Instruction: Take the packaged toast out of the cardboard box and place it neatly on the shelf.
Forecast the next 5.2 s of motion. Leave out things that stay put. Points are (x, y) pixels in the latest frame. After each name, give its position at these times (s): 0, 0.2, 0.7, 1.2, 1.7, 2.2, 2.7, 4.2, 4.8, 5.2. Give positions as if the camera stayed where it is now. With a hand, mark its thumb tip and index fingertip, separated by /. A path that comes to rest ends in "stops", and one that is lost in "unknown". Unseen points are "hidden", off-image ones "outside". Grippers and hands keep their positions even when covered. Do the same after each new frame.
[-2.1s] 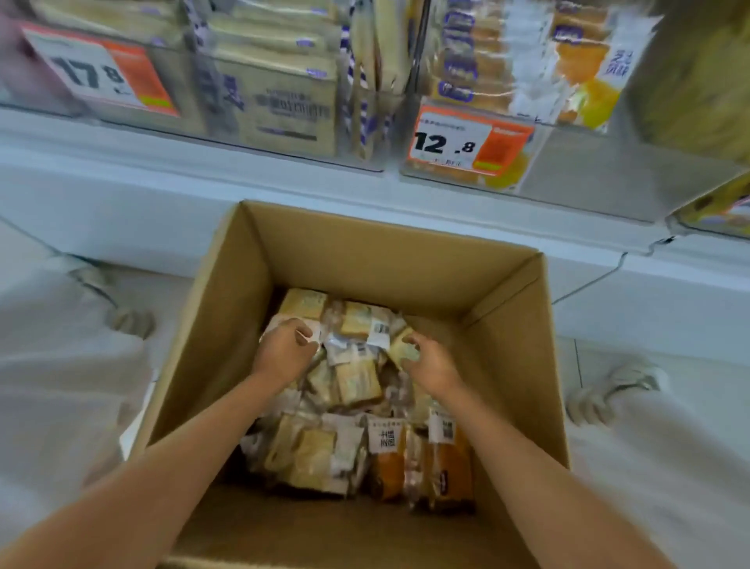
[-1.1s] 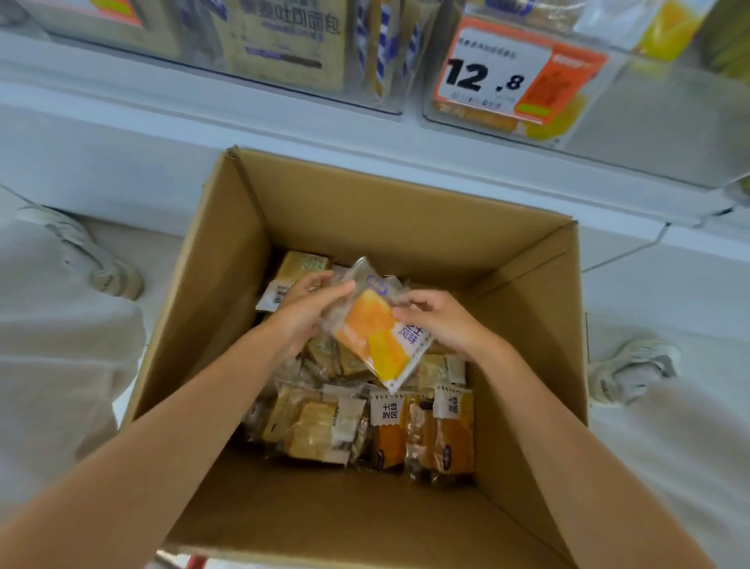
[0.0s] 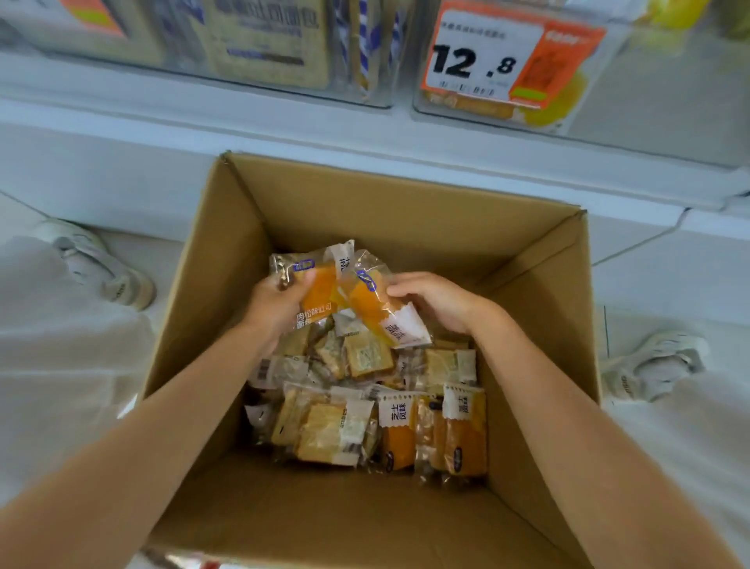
orange packaged toast: (312, 284) (319, 282) (371, 242) outside outside outside outside hidden hidden hidden
orange packaged toast: (381, 303) (382, 321) (396, 249) (715, 52) outside (651, 18) (664, 12) (690, 11) stops
orange packaged toast: (366, 351) (366, 351) (366, 351) (366, 351) (366, 351) hidden hidden (352, 310) (326, 299) (320, 308)
orange packaged toast: (397, 296) (397, 296) (397, 296) (397, 296) (397, 296) (397, 296) (397, 296) (397, 296) (397, 296) (395, 311)
left hand: (314, 271)/(312, 278) (340, 267)/(345, 295) (316, 203)/(375, 227) outside outside outside outside (363, 327)/(349, 302) (309, 286)/(318, 291) (306, 296)/(313, 304)
right hand: (382, 296)/(370, 291) (380, 283)/(366, 282) (426, 216)/(412, 226) (719, 80)/(737, 25) (694, 19)/outside (628, 49)/outside (680, 4)/outside (381, 283)/(376, 294) (408, 283)/(419, 276) (397, 312)/(410, 301)

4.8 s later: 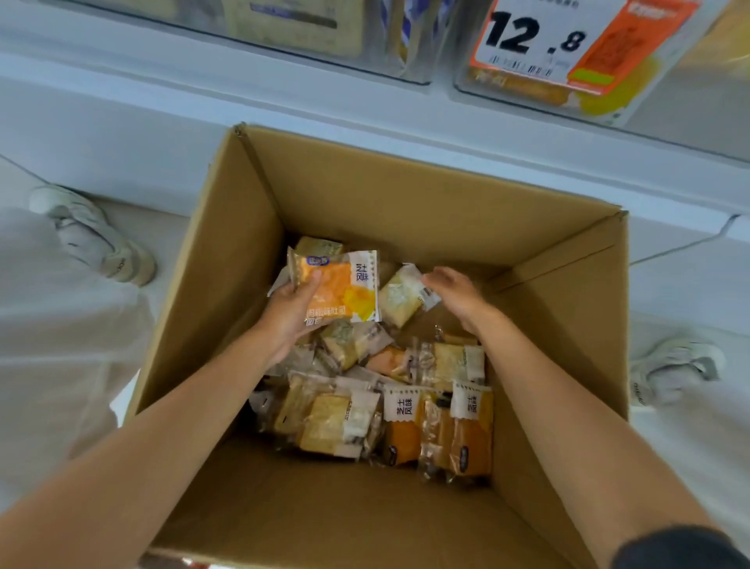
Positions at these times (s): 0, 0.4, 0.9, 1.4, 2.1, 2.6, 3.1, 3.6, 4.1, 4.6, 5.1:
orange packaged toast: (336, 287) (328, 298) (336, 261) (416, 221) (561, 91) outside outside outside outside outside outside
orange packaged toast: (405, 294) (403, 303) (396, 285) (493, 296) (695, 188) outside (741, 39) outside (731, 26) (728, 20) outside
left hand: (320, 274)/(329, 279) (316, 284)/(322, 292) (382, 295)/(377, 292) (477, 294)/(473, 281) (666, 224)/(661, 147) outside outside outside outside outside outside
right hand: (422, 275)/(433, 268) (407, 304)/(420, 293) (422, 282)/(419, 261) (510, 263)/(525, 193) (708, 173)/(739, 25) outside (744, 79)/outside (746, 33)/outside outside (724, 55)/outside outside

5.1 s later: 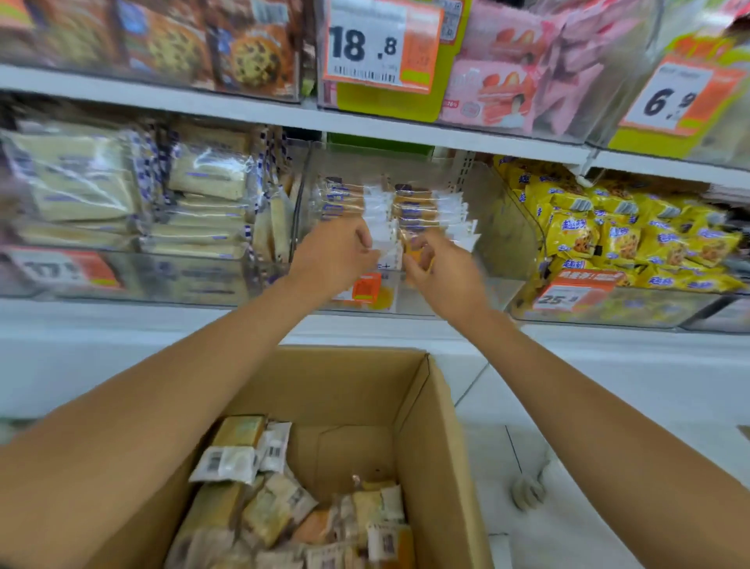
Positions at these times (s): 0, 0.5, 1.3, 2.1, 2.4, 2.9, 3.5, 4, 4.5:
orange packaged toast: (209, 520) (209, 520) (274, 479) (281, 443) (236, 478) (244, 467) (257, 403) (298, 423) (450, 216)
orange packaged toast: (277, 508) (277, 508) (277, 508) (277, 508) (277, 508) (306, 465) (303, 422) (333, 396) (463, 228)
left hand: (377, 252)/(369, 253) (245, 482)/(238, 460) (247, 446)/(271, 459) (249, 444)/(233, 449) (217, 472)/(218, 469) (224, 464)/(228, 450) (270, 424)/(274, 404) (312, 393)/(315, 387) (455, 231)/(437, 210)
right hand: (405, 257)/(411, 253) (328, 464)/(325, 457) (288, 434)/(300, 442) (296, 445)/(295, 440) (290, 481)/(308, 473) (310, 458)/(317, 458) (301, 415)/(331, 417) (332, 387)/(299, 321) (460, 239)/(471, 200)

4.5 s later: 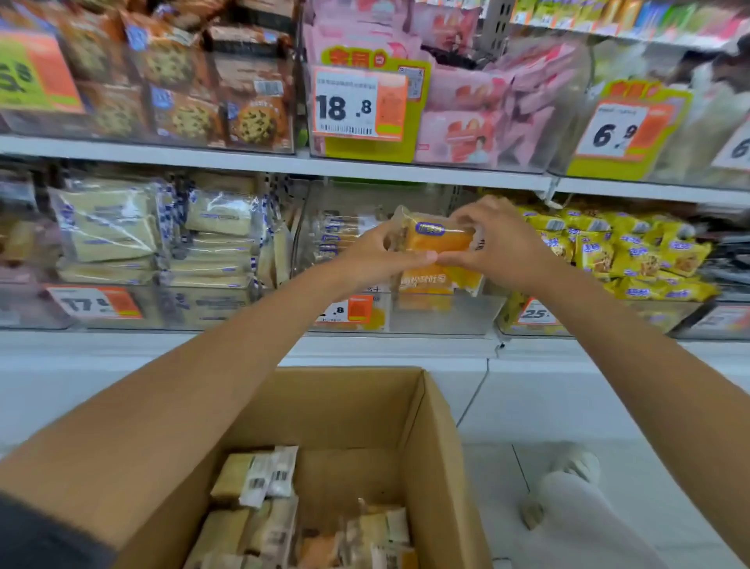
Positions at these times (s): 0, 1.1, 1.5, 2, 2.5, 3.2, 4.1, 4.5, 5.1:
orange packaged toast: (427, 241) (421, 264) (426, 269) (426, 269) hidden hidden hidden hidden hidden
orange packaged toast: (438, 251) (423, 287) (428, 302) stops
orange packaged toast: (241, 478) (241, 478) (241, 478) (241, 478) (246, 476) (299, 503) (237, 496) (245, 497) (281, 442)
orange packaged toast: (318, 548) (318, 548) (318, 548) (318, 548) (318, 548) (318, 548) (318, 548) (313, 544) (294, 453)
left hand: (432, 254)/(418, 236) (407, 282)/(413, 261) (376, 303)/(375, 299) (249, 507)/(243, 498) (252, 487)/(258, 467) (291, 460)/(303, 479) (231, 500)/(232, 492) (239, 499)/(238, 491) (263, 430)/(280, 445)
right hand: (438, 260)/(447, 226) (424, 285)/(444, 256) (413, 301)/(418, 297) (315, 513)/(318, 507) (320, 506)/(317, 499) (298, 480)/(300, 439) (308, 547)/(313, 519) (315, 533)/(310, 533) (287, 421)/(319, 386)

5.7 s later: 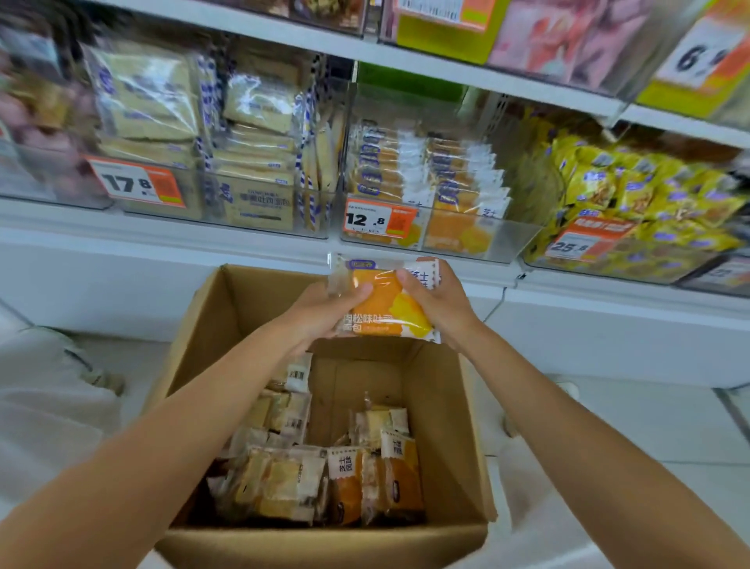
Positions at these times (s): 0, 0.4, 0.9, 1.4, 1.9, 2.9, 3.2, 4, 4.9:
orange packaged toast: (377, 291) (432, 246) (515, 147) (518, 143) (497, 147) (494, 169) (498, 173) (498, 173) hidden
orange packaged toast: (389, 302) (445, 258) (520, 159) (517, 154) (497, 154) (499, 173) (503, 177) (503, 177) hidden
left hand: (375, 286)/(371, 289) (443, 247)/(440, 205) (473, 166)/(464, 139) (471, 185)/(460, 143) (470, 184)/(459, 143) (431, 187)/(416, 163) (429, 193)/(413, 167) (288, 379)/(281, 377) (285, 359)/(286, 361)
right hand: (394, 271)/(412, 264) (430, 275)/(444, 222) (510, 168)/(539, 137) (493, 131)/(523, 123) (465, 143)/(496, 119) (466, 171)/(477, 165) (432, 175)/(451, 169) (355, 377)/(356, 367) (338, 374)/(337, 363)

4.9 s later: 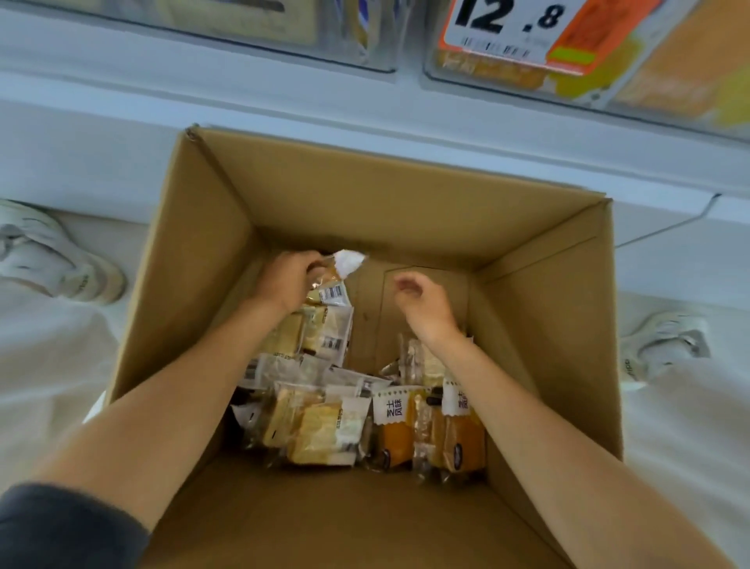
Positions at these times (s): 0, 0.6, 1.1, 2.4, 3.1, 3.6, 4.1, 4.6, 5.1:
orange packaged toast: (328, 272) (389, 346) (328, 334) outside outside outside outside outside hidden
orange packaged toast: (464, 431) (464, 431) (448, 417) outside outside outside outside outside hidden
left hand: (318, 269)/(320, 269) (372, 348)/(366, 344) (323, 325)/(319, 319) outside outside outside outside (418, 244)/(401, 216) (318, 347)/(315, 337)
right hand: (391, 298)/(390, 281) (427, 324)/(409, 334) (434, 380)/(428, 382) outside outside outside outside (513, 224)/(500, 200) (405, 369)/(398, 364)

